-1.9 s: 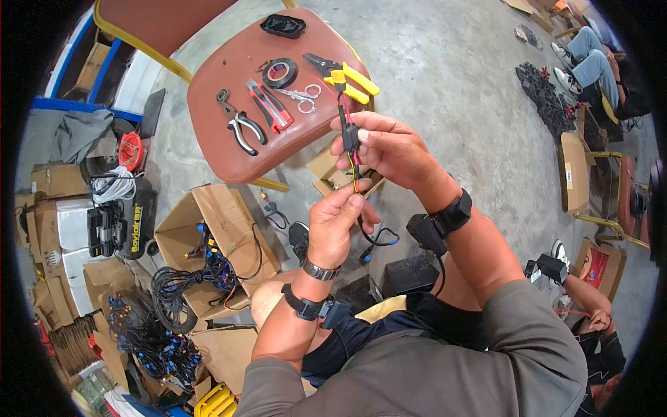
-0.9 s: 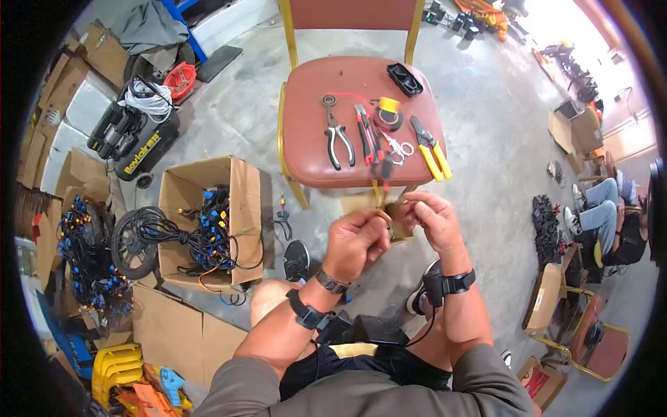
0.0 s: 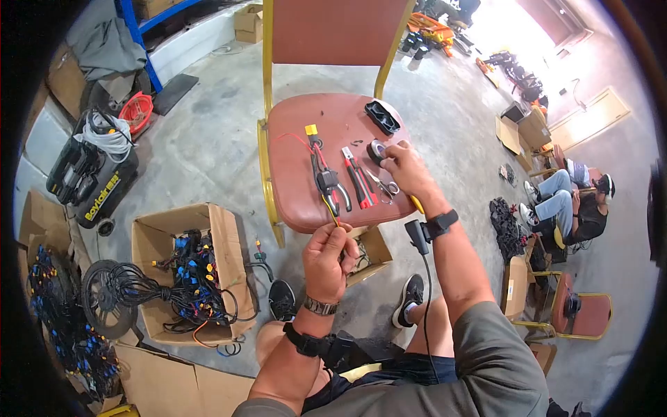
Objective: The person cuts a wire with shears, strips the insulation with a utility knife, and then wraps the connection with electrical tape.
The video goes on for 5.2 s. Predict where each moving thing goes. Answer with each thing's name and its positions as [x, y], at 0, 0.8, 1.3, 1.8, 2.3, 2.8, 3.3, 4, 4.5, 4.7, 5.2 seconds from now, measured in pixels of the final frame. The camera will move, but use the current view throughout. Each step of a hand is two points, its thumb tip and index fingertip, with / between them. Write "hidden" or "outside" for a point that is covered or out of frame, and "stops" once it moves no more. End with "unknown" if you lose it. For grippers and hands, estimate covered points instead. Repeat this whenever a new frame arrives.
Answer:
wire harness with fuse holder and yellow connector: [337, 220] [380, 264] [392, 267] [390, 267] [385, 265] [384, 262] [394, 249] [410, 239] stops
black electrical tape roll: [377, 152] [411, 255] [423, 273] [416, 276] [410, 270] [410, 266] [424, 255] [434, 250] [427, 249] stops
left hand: [340, 230]/[347, 228] [409, 269]/[402, 250] [411, 274]/[413, 262] [409, 271]/[409, 267] [403, 267]/[403, 263] [403, 266]/[400, 261] [404, 254]/[404, 244] [410, 247]/[410, 233] [413, 246]/[415, 232] [413, 241]/[415, 234] [409, 237]/[412, 240]
right hand: [386, 163]/[384, 156] [428, 257]/[422, 238] [441, 262]/[431, 258] [430, 272]/[417, 262] [415, 283]/[411, 260] [415, 270]/[411, 259] [431, 261]/[428, 247] [448, 243]/[436, 244] [438, 246]/[430, 239] stops

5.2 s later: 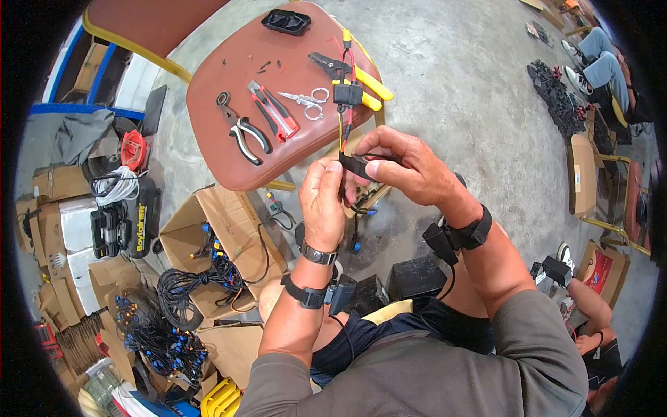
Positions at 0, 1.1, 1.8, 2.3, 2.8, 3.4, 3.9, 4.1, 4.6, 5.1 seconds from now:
wire harness with fuse holder and yellow connector: [342, 157] [347, 159] [347, 167] [348, 164] [342, 164] [353, 170] [343, 158] stops
black electrical tape roll: [377, 166] [381, 164] [380, 163] [380, 162] [375, 168] [378, 160] [383, 151] [381, 154] [380, 157] [379, 163]
left hand: [331, 163]/[348, 162] [339, 166]/[355, 175] [333, 173]/[350, 184] [330, 165]/[351, 178] [329, 162]/[345, 185] [336, 170]/[353, 196] [340, 170]/[352, 169] [346, 169]/[350, 162] [340, 163]/[340, 150] [340, 164]/[339, 159]

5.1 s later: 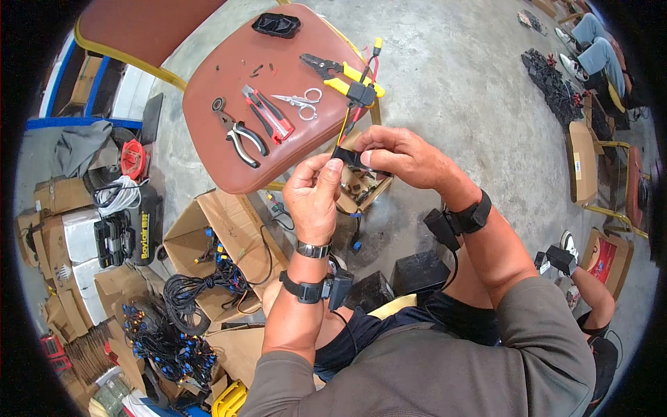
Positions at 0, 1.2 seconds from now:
wire harness with fuse holder and yellow connector: [337, 151] [365, 174]
black electrical tape roll: [373, 160] [362, 145]
left hand: [334, 163]/[334, 158] [358, 182]/[352, 184]
right hand: [364, 158]/[358, 155] [369, 177]/[360, 128]

